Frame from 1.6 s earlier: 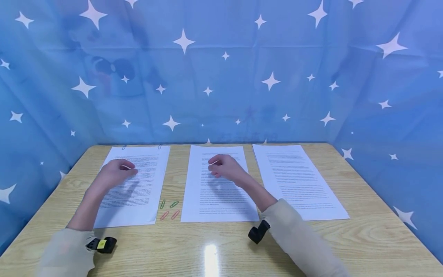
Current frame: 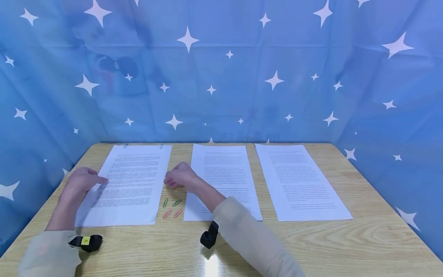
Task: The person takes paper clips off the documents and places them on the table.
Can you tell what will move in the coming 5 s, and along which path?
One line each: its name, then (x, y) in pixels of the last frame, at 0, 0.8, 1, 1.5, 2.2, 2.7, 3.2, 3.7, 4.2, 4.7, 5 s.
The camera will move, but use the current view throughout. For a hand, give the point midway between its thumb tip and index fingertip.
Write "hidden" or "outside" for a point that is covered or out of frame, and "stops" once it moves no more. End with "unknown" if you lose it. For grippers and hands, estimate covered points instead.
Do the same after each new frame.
stack of printed white pages: (129, 184) (124, 185) (123, 182) (125, 172) (129, 162) (143, 159) (164, 158) (184, 161) (203, 164) (212, 168) (217, 170)
blue paper clip: (126, 146) (122, 146) (125, 136) (126, 117) (126, 105) (134, 101) (145, 101) (160, 104) (176, 103) (187, 108) (190, 111)
blue paper clip: (161, 146) (160, 149) (162, 150) (169, 134) (172, 117) (182, 108) (194, 102) (209, 104) (228, 105) (240, 111) (244, 114)
right hand: (171, 179) (167, 179) (168, 178) (167, 176) (171, 163) (186, 159) (204, 153) (222, 152) (241, 153) (250, 158) (253, 161)

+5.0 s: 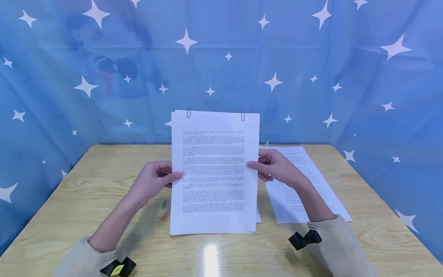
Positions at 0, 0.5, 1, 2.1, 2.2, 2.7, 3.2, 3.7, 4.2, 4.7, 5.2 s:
stack of printed white pages: (215, 172) (218, 175) (221, 175) (221, 181) (221, 181) (220, 182) (221, 184) (222, 183) (224, 181) stops
blue paper clip: (189, 112) (191, 116) (193, 117) (190, 125) (189, 126) (187, 130) (188, 132) (185, 128) (183, 127) (181, 137) (173, 150)
blue paper clip: (243, 116) (249, 119) (250, 120) (246, 124) (246, 124) (245, 125) (245, 126) (245, 126) (248, 123) stops
left hand: (187, 174) (189, 175) (186, 160) (189, 122) (192, 122) (193, 125) (193, 126) (190, 122) (188, 120) (185, 129) (179, 144)

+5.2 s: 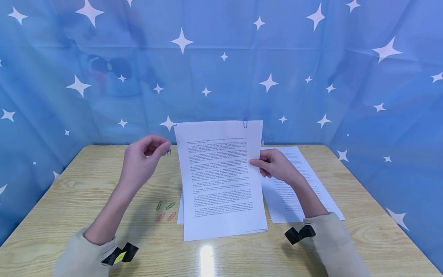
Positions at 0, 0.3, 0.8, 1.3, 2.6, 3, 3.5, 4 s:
blue paper clip: (169, 151) (167, 160) (168, 175) (169, 188) (155, 214) stops
left hand: (175, 145) (173, 154) (174, 169) (176, 184) (162, 211) (160, 208) (162, 192) (168, 173)

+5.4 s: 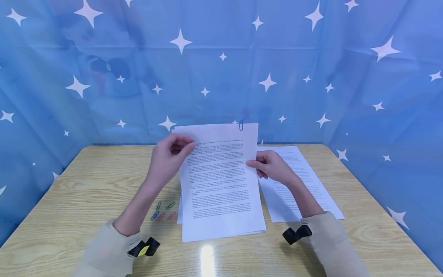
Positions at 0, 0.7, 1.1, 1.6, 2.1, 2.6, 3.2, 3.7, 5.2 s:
blue paper clip: (241, 125) (241, 126) (241, 127) (238, 130) (236, 132) (234, 135) (236, 138) (236, 138) (230, 131)
left hand: (199, 144) (218, 136) (229, 131) (237, 126) (238, 127) (240, 132) (242, 135) (241, 134) (234, 127)

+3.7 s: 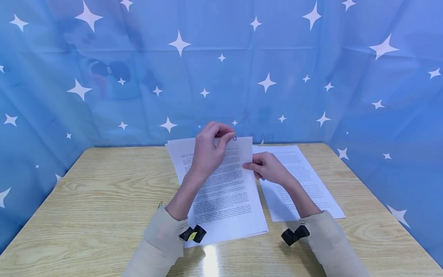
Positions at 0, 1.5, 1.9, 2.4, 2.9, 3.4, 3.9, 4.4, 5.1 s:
blue paper clip: (235, 138) (228, 132) (219, 136) (209, 147) (198, 163) (185, 175) (176, 189) (168, 198) (165, 206)
left hand: (240, 134) (233, 127) (224, 131) (213, 143) (203, 158) (190, 171) (181, 186) (174, 196) (170, 201)

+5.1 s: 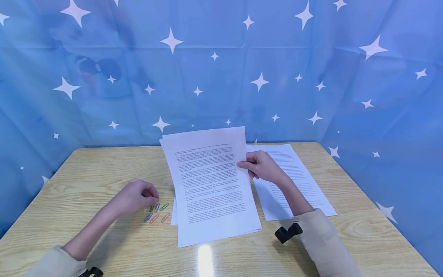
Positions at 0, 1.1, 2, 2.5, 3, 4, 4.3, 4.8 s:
stack of printed white pages: (210, 185) (211, 183) (214, 175) (215, 173) (214, 166) (190, 155) (177, 153) (158, 153)
left hand: (163, 202) (167, 165) (181, 159) (184, 160) (185, 162) (161, 147) (148, 144) (129, 140)
right hand: (243, 166) (244, 164) (247, 159) (249, 157) (250, 153) (231, 154) (219, 153) (200, 154)

